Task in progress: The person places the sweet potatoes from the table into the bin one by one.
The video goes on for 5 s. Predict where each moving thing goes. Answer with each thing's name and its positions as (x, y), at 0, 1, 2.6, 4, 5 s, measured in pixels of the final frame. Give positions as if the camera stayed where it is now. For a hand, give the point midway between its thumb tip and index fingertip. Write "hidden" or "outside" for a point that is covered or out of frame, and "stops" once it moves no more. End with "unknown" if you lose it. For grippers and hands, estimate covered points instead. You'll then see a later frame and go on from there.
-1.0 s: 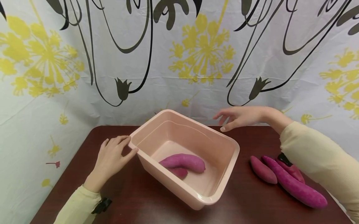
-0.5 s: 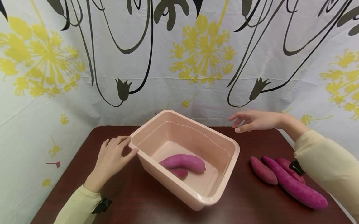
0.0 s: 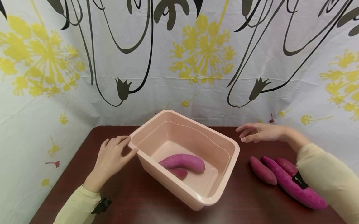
right hand: (243, 136) (256, 154) (260, 169) (255, 171) (258, 167)

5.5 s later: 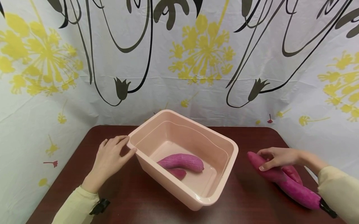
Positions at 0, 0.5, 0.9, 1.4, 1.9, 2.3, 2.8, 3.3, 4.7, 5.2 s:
short reddish-purple sweet potato: (265, 167) (270, 162) (271, 154) (267, 141) (257, 130) (245, 125) (228, 121) (212, 119) (177, 131) (174, 139)
right hand: (262, 164) (266, 157) (265, 149) (262, 135) (251, 126) (239, 120) (223, 117) (207, 115) (173, 129) (170, 138)

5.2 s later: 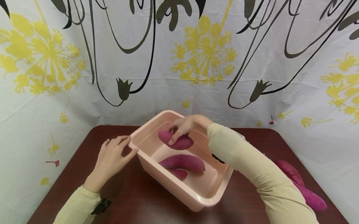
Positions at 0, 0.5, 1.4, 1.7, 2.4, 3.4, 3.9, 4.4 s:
short reddish-purple sweet potato: (176, 140) (175, 149) (178, 159) (183, 166) (193, 173) stops
right hand: (172, 139) (173, 151) (175, 160) (176, 161) (175, 153) (185, 137) (203, 129) (220, 127)

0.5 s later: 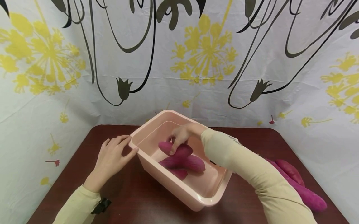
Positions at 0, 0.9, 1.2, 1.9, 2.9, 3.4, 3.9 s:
short reddish-purple sweet potato: (176, 149) (178, 159) (183, 166) (193, 173) stops
right hand: (173, 150) (176, 160) (177, 161) (175, 153) (185, 137) (203, 129) (220, 127)

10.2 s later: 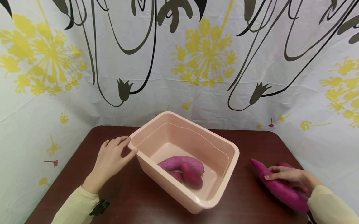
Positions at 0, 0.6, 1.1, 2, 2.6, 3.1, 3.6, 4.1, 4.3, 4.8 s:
long magenta sweet potato: (280, 189) (278, 183) (281, 179) (289, 166) (286, 153) (276, 142) (262, 133) (246, 129) (241, 128) (228, 128)
right hand: (270, 176) (268, 172) (271, 167) (277, 153) (273, 140) (264, 130) (249, 124) (234, 120) (229, 120) (216, 120)

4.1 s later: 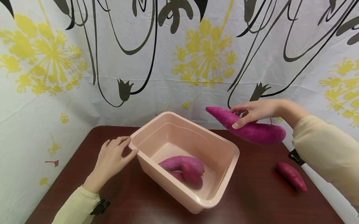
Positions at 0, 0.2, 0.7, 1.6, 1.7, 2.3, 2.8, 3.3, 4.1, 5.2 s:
long magenta sweet potato: (246, 129) (241, 127) (228, 127) (204, 129) (202, 130) (193, 135) (189, 140) (185, 147) (181, 161) (183, 171)
right hand: (235, 120) (229, 120) (217, 120) (193, 126) (192, 127) (182, 132) (177, 137) (174, 144) (172, 160) (172, 169)

